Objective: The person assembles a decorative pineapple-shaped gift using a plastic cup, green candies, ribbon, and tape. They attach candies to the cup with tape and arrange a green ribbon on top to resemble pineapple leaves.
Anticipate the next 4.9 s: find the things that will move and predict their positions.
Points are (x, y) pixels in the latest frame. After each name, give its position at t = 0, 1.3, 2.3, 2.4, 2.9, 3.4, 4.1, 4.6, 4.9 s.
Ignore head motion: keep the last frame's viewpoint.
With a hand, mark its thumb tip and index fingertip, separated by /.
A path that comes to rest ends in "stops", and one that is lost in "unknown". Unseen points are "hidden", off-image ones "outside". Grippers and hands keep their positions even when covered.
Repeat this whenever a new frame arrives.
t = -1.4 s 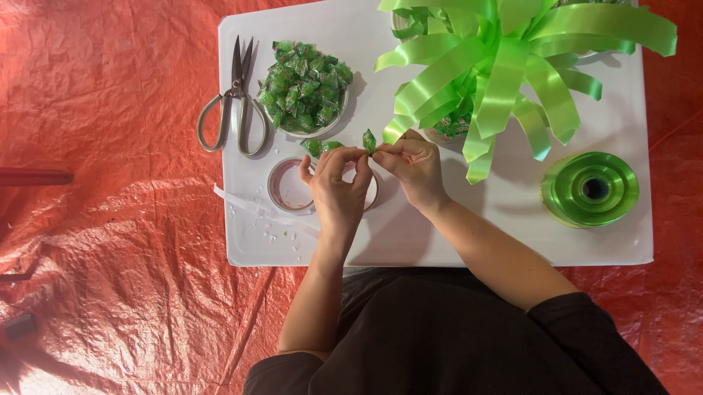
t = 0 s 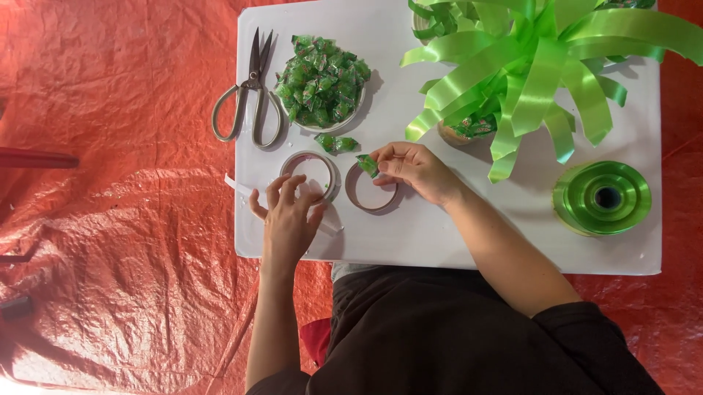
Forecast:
green wrapped candy: (368, 166) (373, 153) (374, 152) (373, 149) (378, 174) (365, 176) (374, 190) (378, 199) (377, 190)
white tape roll: (309, 178) (375, 181) (375, 181) (372, 180) (345, 175) (338, 166) (366, 187) (370, 192) (372, 189)
white tape backing strip: (241, 188) (241, 188) (241, 188) (241, 188) (241, 188) (241, 188) (241, 188) (241, 188) (279, 203)
left hand: (321, 207)/(317, 200) (342, 188)/(345, 172) (368, 209)/(364, 202) (364, 207)/(359, 201) (323, 201)/(328, 184) (347, 201)/(342, 180) (363, 263)/(343, 213) (344, 208)/(322, 177) (267, 199)/(246, 178)
right hand: (381, 165)/(381, 169) (385, 154)/(383, 157) (384, 155)/(380, 154) (387, 153)/(382, 151) (386, 168)/(384, 174) (379, 173)/(375, 176) (384, 185)/(386, 191) (388, 189)/(392, 196) (390, 184)/(391, 188)

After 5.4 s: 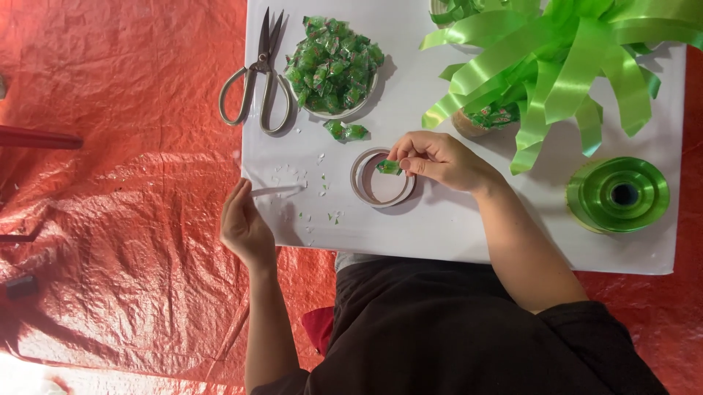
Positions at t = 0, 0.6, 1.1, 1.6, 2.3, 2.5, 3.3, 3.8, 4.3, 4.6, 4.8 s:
green wrapped candy: (388, 167) (406, 155) (431, 212) (425, 147) (489, 60) (501, 75) (510, 70) (504, 72) stops
candy pineapple cup with green ribbon leaves: (491, 95) (491, 95) (491, 95) (503, 82) (508, 55) (502, 54) (502, 62) stops
white tape backing strip: (277, 191) hidden hidden hidden hidden hidden (369, 164) stops
left hand: (247, 196)/(249, 185) (350, 187)/(346, 161) (425, 216)/(423, 205) (418, 152)/(415, 144) (479, 68)/(476, 57) (491, 78)/(488, 67) (493, 73)/(498, 63) (493, 76)/(490, 64) (493, 76)/(483, 67) stops
right hand: (400, 163)/(402, 168) (421, 151)/(408, 157) (478, 220)/(424, 212) (482, 137)/(560, 64) (501, 94)/(570, 31) (495, 96)/(561, 33) (488, 100)/(547, 29) (487, 96)/(546, 26) (484, 96)/(536, 30) (484, 99)/(534, 34) (484, 97)/(533, 36)

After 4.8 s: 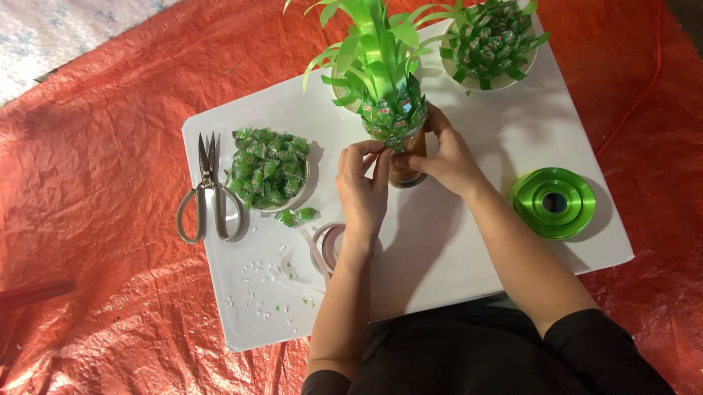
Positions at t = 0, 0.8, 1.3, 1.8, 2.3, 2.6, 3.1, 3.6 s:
candy pineapple cup with green ribbon leaves: (399, 124) (398, 126) (404, 121) (405, 124) (400, 129) (391, 139) (392, 143) (396, 149)
left hand: (389, 150)/(379, 148) (386, 152)/(372, 167) (377, 158)/(373, 152) (385, 161)/(397, 142) (387, 172)/(345, 126) (411, 174)/(338, 117) (422, 175)/(343, 123) (426, 176)/(367, 127)
right hand: (394, 163)/(415, 101) (394, 167)/(415, 101) (404, 150)/(414, 100) (407, 149)/(422, 99) (411, 151)/(461, 83) (404, 170)/(430, 98) (409, 166)/(411, 127) (415, 159)/(427, 101)

